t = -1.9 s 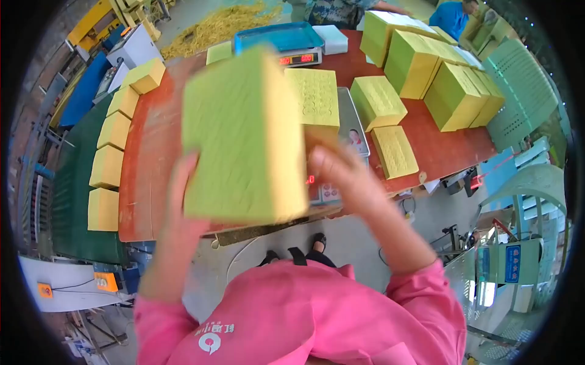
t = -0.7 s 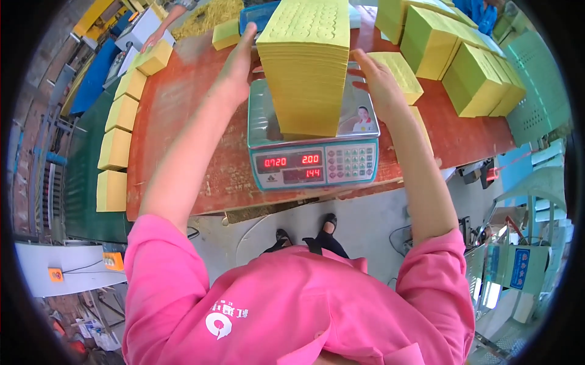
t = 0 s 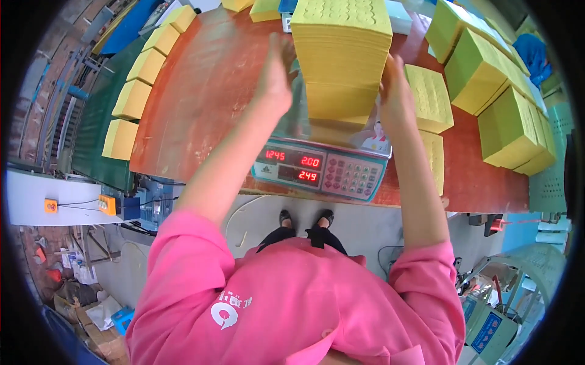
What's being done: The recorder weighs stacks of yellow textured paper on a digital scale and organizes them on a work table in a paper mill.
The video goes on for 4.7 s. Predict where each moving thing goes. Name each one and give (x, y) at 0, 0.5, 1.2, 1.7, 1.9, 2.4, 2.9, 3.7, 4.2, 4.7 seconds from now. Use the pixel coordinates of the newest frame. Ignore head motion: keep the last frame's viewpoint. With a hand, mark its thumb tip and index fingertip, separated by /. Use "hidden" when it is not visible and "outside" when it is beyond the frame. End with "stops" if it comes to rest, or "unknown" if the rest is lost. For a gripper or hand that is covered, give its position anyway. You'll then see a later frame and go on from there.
thin bunch of yellow paper sheets: (433, 160) (433, 160) (433, 160) (433, 160) (433, 160) (430, 158) (438, 164) (404, 47) (345, 1) (347, 7)
left hand: (278, 36)/(294, 39) (189, 131)/(209, 128) (215, 115)/(238, 118) (255, 6)/(268, 3) (300, 76)/(313, 57) (419, 189)/(426, 177) (419, 194)/(421, 192) (362, 26)/(359, 42) outside outside
right hand: (395, 58)/(378, 54) (377, 215)/(364, 203) (360, 217)/(349, 204) (425, 135)/(417, 120) (459, 177)/(458, 165) (417, 220)/(414, 213) (432, 215)/(425, 209) (448, 96)/(442, 88) (377, 7)/outside (377, 14)/(385, 1)

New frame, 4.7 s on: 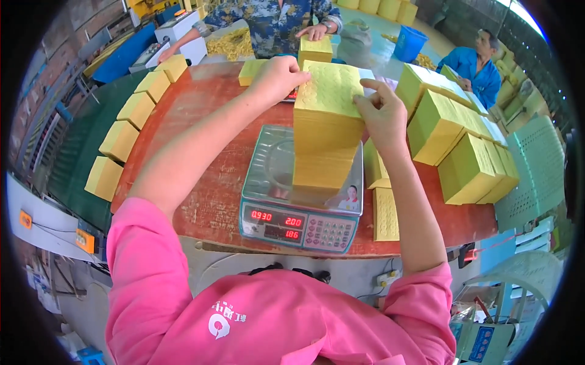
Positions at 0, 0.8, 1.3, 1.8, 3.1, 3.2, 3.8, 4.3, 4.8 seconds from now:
yellow paper stack: (327, 126) (331, 145) (348, 167) (341, 167) (454, 165) (452, 165) (450, 171) stops
yellow paper stack: (322, 172) (322, 172) (324, 202) (320, 201) (426, 199) (426, 199) (434, 189) stops
thin bunch of yellow paper sheets: (330, 89) (315, 121) (306, 142) (310, 133) (443, 155) (444, 155) hidden hidden hidden
left hand: (308, 78)/(296, 78) (330, 42)/(312, 32) (329, 133)/(333, 108) (333, 121)/(338, 102) (447, 155)/(436, 150) (447, 153)/(437, 149) (449, 177)/(445, 179) unknown
right hand: (356, 99)/(363, 86) (352, 97)/(337, 96) (353, 155)/(338, 156) (331, 224)/(316, 217) (441, 216)/(442, 211) (431, 216)/(431, 211) (406, 219)/(400, 216) (194, 274)/(190, 278) (162, 244)/(157, 246)

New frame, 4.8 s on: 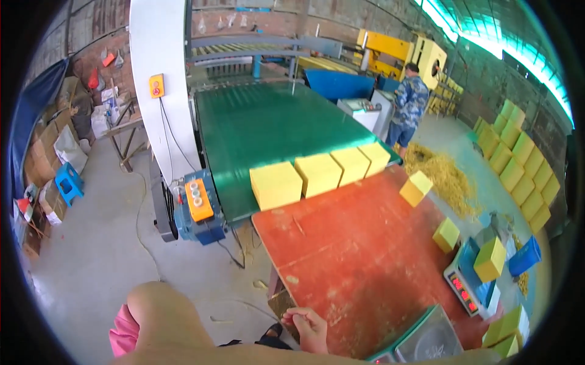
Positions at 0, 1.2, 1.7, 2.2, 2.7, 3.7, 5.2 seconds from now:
yellow paper stack: (276, 185) (276, 185) (278, 184) (298, 273) (452, 339) (442, 345) (442, 345)
yellow paper stack: (317, 174) (317, 174) (317, 174) (317, 174) (317, 174) (311, 176) (301, 308)
left hand: (371, 238)/(412, 222) (250, 100)/(268, 97) (281, 182)/(277, 172) (295, 264)/(299, 249) (434, 334)/(438, 331) (312, 165)/(306, 164) (288, 312)/(289, 302)
right hand: (295, 316)/(289, 313) (271, 252)/(268, 247) (266, 244)/(264, 241) (281, 306)/(290, 297) outside/(462, 355) (373, 325)/(383, 312) (312, 323)/(329, 317)

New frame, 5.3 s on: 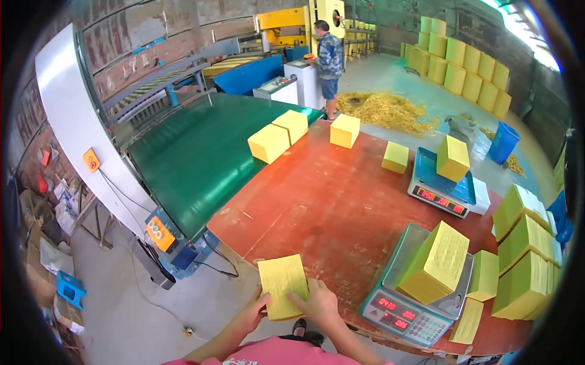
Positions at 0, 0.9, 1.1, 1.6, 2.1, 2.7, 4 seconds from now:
yellow paper stack: (284, 287) (373, 259) (451, 239) (461, 239) (459, 243) (459, 223) (461, 235)
left hand: (269, 295)/(270, 286) (320, 259)/(340, 255) (432, 223)/(437, 225) (460, 221)/(450, 228) (455, 223)/(446, 231) (437, 228)/(439, 225) (320, 316)/(320, 320)
right hand: (291, 295)/(308, 284) (396, 286)/(388, 275) (470, 262)/(459, 254) (472, 255)/(462, 251) (468, 260)/(459, 257) (468, 233)/(459, 230) outside/(403, 361)

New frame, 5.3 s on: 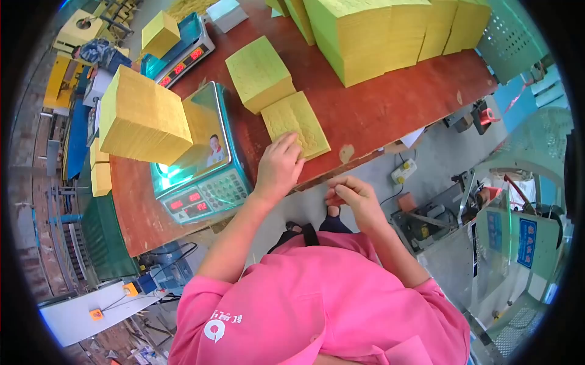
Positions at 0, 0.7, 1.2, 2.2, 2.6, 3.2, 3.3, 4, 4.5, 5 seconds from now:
thin bunch of yellow paper sheets: (295, 126) (307, 180) (135, 145) (110, 104) (166, 101) (297, 131) (296, 130) stops
thin bunch of yellow paper sheets: (257, 68) (257, 68) (257, 68) (257, 68) (257, 68) (257, 68) (257, 68) (254, 63) (249, 60) (290, 118)
left hand: (301, 161)/(298, 150) (287, 194)/(280, 182) (119, 168)/(130, 176) (97, 116)/(102, 123) (143, 123)/(150, 140) (277, 147)/(277, 150) (276, 146)/(275, 150) (254, 96)/(250, 82) (248, 91)/(247, 86) (280, 147)/(257, 128)
right hand: (339, 187)/(329, 185) (338, 184)/(331, 172) (159, 129)/(155, 100) (114, 84)/(122, 64) (213, 86)/(218, 84) (319, 129)/(319, 113) (319, 129)/(319, 113) (317, 128)/(318, 116) (321, 125)/(319, 116) (316, 125)/(306, 113)

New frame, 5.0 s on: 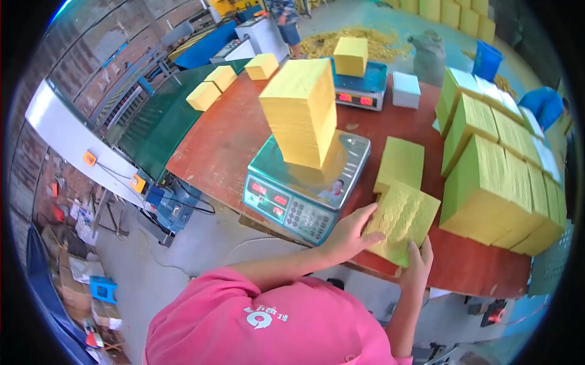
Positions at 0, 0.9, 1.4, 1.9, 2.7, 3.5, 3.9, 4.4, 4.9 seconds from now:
yellow paper stack: (203, 96) (203, 96) (203, 96) (203, 96) (203, 96) (203, 96) (203, 94) (207, 98) (235, 131)
thin bunch of yellow paper sheets: (400, 222) (314, 75) (313, 80) (312, 68) (398, 166) stops
left hand: (381, 235)/(378, 209) (290, 71)/(287, 80) (289, 76)/(282, 85) (285, 61)/(278, 73) (243, 180)/(248, 182) (182, 138)/(184, 142) (193, 95)/(193, 97) (203, 91)/(208, 95) (229, 116)/(229, 109)
right hand: (411, 241)/(410, 227) (334, 69)/(333, 69) (332, 77)/(337, 76) (339, 65)/(341, 63) (422, 165)/(424, 154) (219, 183)/(219, 175) (237, 185)/(236, 177) (222, 183)/(228, 175) (226, 179)/(226, 172)

